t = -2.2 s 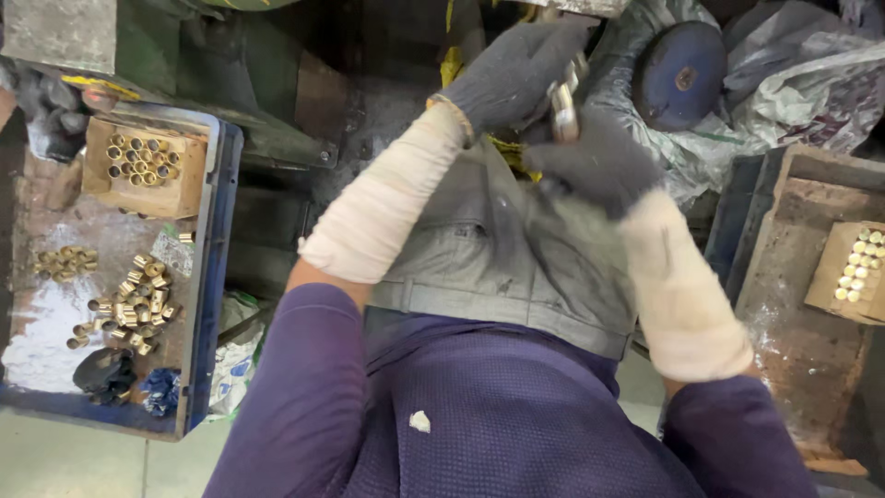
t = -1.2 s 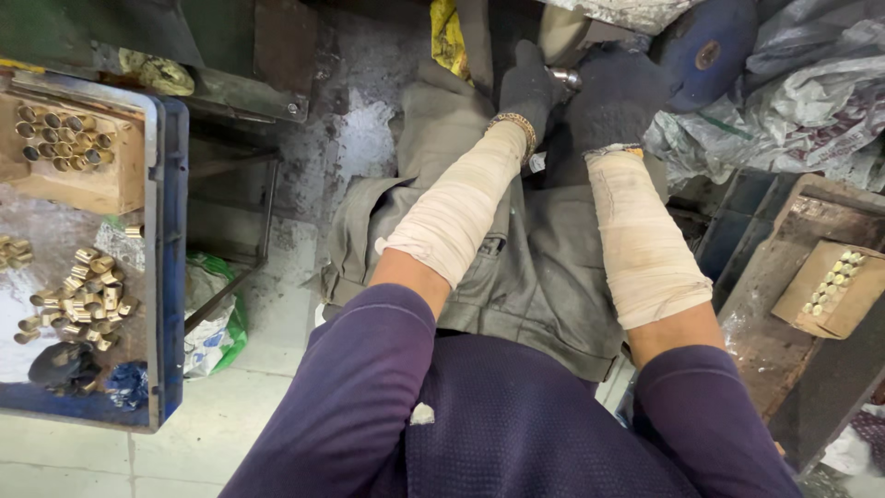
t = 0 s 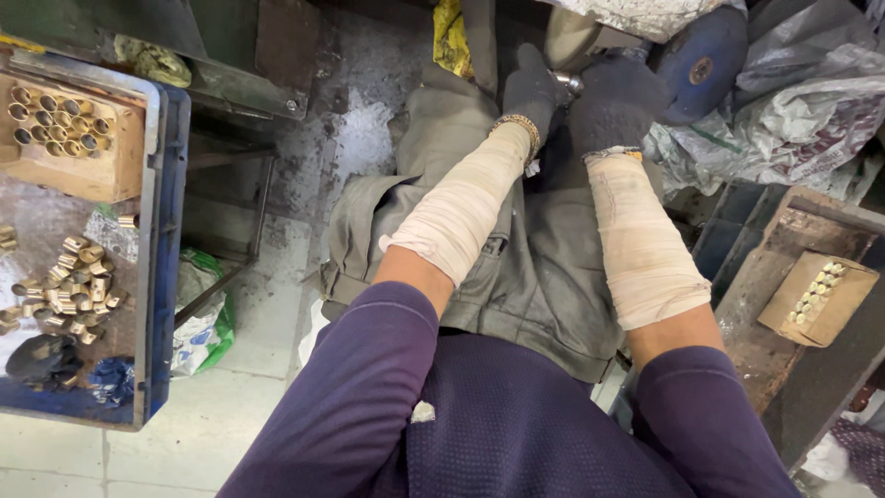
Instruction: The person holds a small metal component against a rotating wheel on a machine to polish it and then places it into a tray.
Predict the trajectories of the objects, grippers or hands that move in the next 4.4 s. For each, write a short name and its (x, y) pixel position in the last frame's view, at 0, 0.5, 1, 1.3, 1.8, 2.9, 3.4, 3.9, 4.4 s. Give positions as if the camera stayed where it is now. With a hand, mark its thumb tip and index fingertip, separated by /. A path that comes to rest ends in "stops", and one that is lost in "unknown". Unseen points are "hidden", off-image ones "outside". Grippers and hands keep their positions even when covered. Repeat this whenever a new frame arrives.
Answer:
wooden holder stick with metal band: (577, 84) (576, 83) (578, 83) (580, 85) (578, 84) (579, 85) (586, 376) (583, 411) (592, 125)
small brass cap: (563, 79) (562, 76) (565, 77) (566, 79) (566, 78) (567, 79) (614, 322) (612, 364) (584, 103)
small white pad: hidden hidden hidden hidden hidden hidden (616, 262) (613, 283) (583, 84)
left hand: (574, 86)/(537, 65) (561, 67)/(542, 69) (575, 82)/(540, 63) (578, 84)/(541, 57) (576, 83)/(543, 61) (572, 90)/(540, 47) (645, 244)/(654, 241) (612, 263)/(654, 244) (593, 68)/(585, 51)
right hand: (589, 90)/(594, 87) (589, 84)/(595, 83) (586, 88)/(596, 85) (586, 84)/(593, 83) (586, 81)/(593, 84) (584, 87)/(593, 83) (554, 379)/(536, 358) (553, 419)/(529, 401) (577, 139)/(588, 134)

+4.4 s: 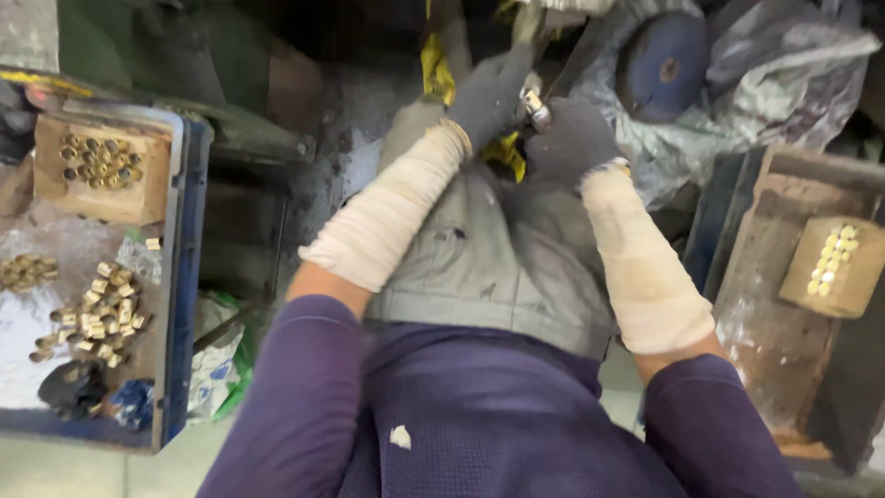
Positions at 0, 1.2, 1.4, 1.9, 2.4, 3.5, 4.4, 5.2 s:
wooden holder stick with metal band: (542, 119) (534, 81) (536, 81) (534, 82) (531, 83) (536, 82) (536, 81) (518, 272)
small brass cap: (532, 101) (522, 77) (524, 77) (521, 78) (519, 79) (524, 78) (525, 72) (533, 217)
small white pad: (530, 86) hidden hidden hidden hidden hidden hidden (556, 196)
left hand: (534, 70)/(528, 58) (535, 78)/(498, 66) (535, 77)/(498, 63) (532, 80)/(497, 66) (529, 80)/(496, 69) (535, 85)/(500, 69) (524, 65)/(506, 38) (576, 164)/(600, 164)
right hand: (531, 133)/(541, 128) (551, 72)/(553, 75) (552, 80)/(553, 81) (547, 78)/(549, 84) (546, 76)/(549, 79) (543, 82)/(549, 79) (531, 88)/(543, 85) (492, 275)/(471, 268)

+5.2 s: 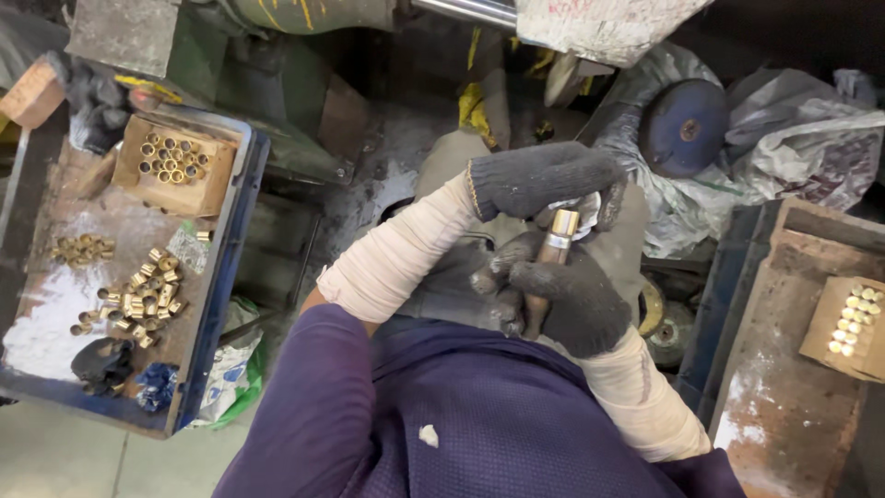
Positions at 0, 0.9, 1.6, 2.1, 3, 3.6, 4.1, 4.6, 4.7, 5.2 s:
wooden holder stick with metal band: (548, 270) (565, 121) (565, 127) (561, 122) (557, 119) (553, 121) (564, 123) (544, 269) (544, 275) (538, 279)
small brass cap: (564, 223) (552, 115) (554, 123) (550, 118) (546, 114) (542, 116) (555, 110) (559, 215) (561, 221) (555, 227)
small white pad: (584, 212) hidden hidden hidden hidden hidden (550, 105) (571, 205) (574, 210) (569, 219)
left hand: (603, 182)/(623, 188) (547, 102)/(538, 117) (546, 103)/(540, 121) (518, 94)/(552, 118) (517, 92)/(547, 113) (530, 98)/(537, 116) (545, 68)/(558, 113) (594, 174)/(583, 216) (588, 180)/(586, 213) (583, 188)/(595, 211)
right hand: (526, 269)/(507, 264) (572, 113)/(573, 115) (578, 124)/(579, 125) (580, 116)/(583, 118) (578, 111)/(577, 114) (578, 119)/(577, 121) (568, 138)/(570, 131) (524, 259)/(497, 260) (527, 269)/(499, 266) (519, 273)/(494, 274)

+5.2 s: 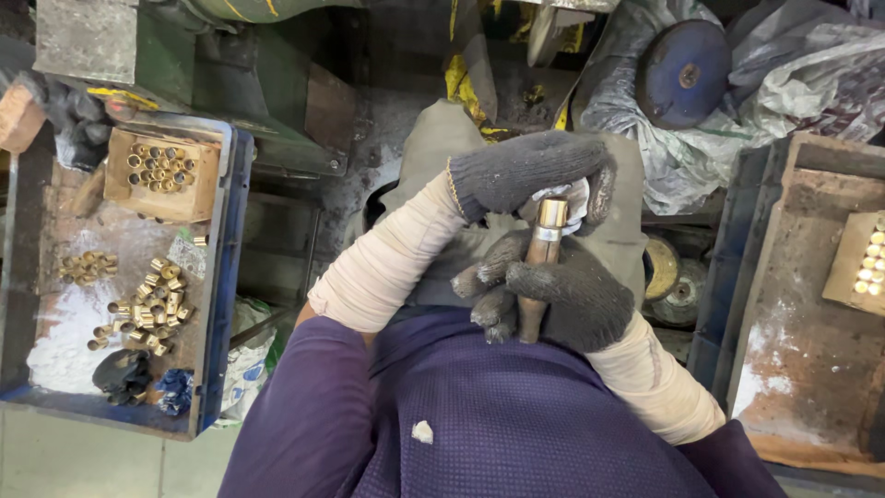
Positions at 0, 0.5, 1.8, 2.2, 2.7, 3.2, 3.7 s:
wooden holder stick with metal band: (539, 273) (568, 89) (534, 84) (517, 83) (512, 82) (507, 83) (505, 86)
small brass cap: (552, 213) (555, 79) (520, 81) (507, 79) (501, 78) (497, 79) (492, 83)
small white pad: (570, 199) (549, 72) hidden hidden hidden hidden hidden
left hand: (581, 164)/(597, 186) (538, 46)/(555, 75) (504, 53)/(542, 72) (479, 66)/(493, 73) (475, 63)/(502, 62) (461, 58)/(500, 64) (469, 62)/(501, 68)
right hand: (518, 269)/(492, 271) (563, 101)/(574, 99) (555, 79)/(555, 84) (546, 80)/(540, 82) (539, 88)/(538, 86) (545, 76)/(541, 79) (523, 74)/(524, 80)

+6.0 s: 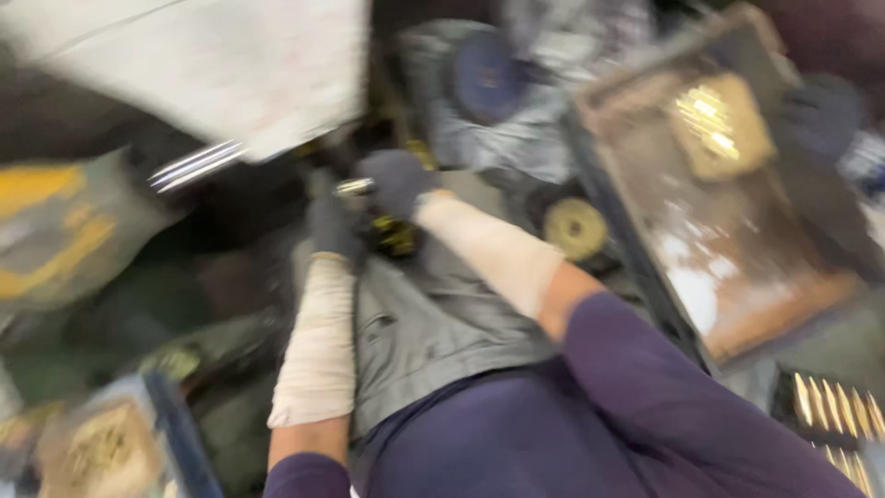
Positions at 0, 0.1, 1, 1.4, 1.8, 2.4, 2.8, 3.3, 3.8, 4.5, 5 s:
wooden holder stick with metal band: (366, 185) (366, 185) (138, 478) (135, 490) (135, 427) (108, 468) (144, 444) (197, 409) (261, 367) (344, 305) (344, 321)
small white pad: hidden (322, 202) (145, 496) (139, 476) (132, 453) hidden hidden hidden (267, 395) hidden hidden
left hand: (323, 173)/(355, 186) (331, 196)/(336, 197) (159, 472)/(143, 481) outside (165, 447)/(144, 441) (111, 470)/(116, 481) (101, 466)/(109, 466) (116, 455)/(119, 453) (285, 399)/(265, 383) (179, 466)/(188, 455) (182, 494)/(184, 485)
right hand: (365, 188)/(365, 184) (352, 191)/(349, 179) (372, 243)/(362, 235) (472, 183)/(466, 176) (372, 265)/(357, 250) (315, 330)/(298, 303) (318, 324)/(305, 301) (317, 326)/(308, 313) (299, 381)/(268, 350) (324, 320)/(327, 285) (329, 342)/(322, 330)

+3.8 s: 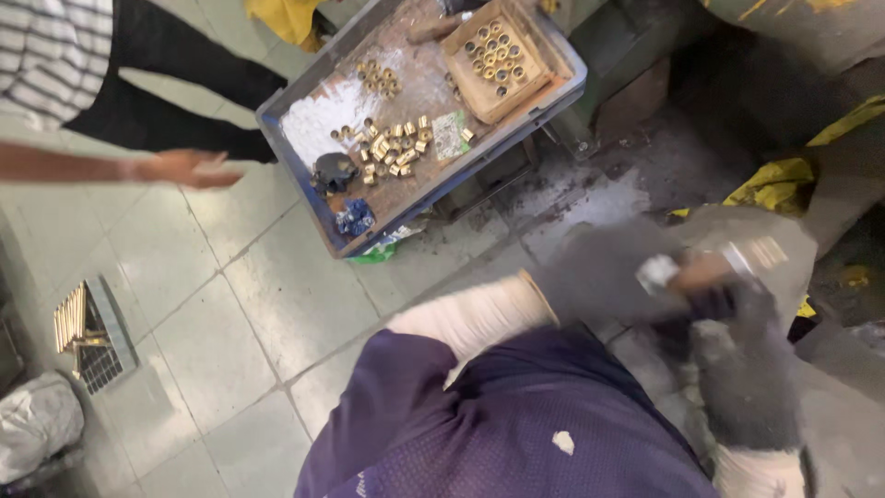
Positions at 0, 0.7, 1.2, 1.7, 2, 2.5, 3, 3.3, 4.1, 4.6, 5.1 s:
wooden holder stick with metal band: (705, 270) (806, 366) (795, 375) (674, 316) (734, 371) (842, 404) (850, 393) (857, 374) (850, 362) (854, 358) (839, 345)
small brass cap: (467, 134) hidden hidden (633, 251) (733, 347) (825, 370) (815, 357) (825, 336) (824, 336) (831, 331) (820, 309)
small white pad: (657, 273) hidden hidden (613, 256) hidden hidden hidden hidden hidden hidden hidden
left hand: (664, 300)/(667, 265) (470, 127)/(476, 130) (448, 139)/(452, 136) (624, 262)/(641, 237) (721, 350)/(738, 330) (843, 448)/(868, 425) (827, 406)/(874, 391) (839, 387)/(867, 368) (836, 380)/(870, 378) (843, 378)/(862, 370) (828, 364)/(856, 336)
right hand: (708, 328)/(721, 272) (797, 354)/(805, 326) (744, 346)/(758, 336) (658, 327)/(691, 284) (714, 371)/(746, 334) (778, 411)/outside outside outside outside outside outside

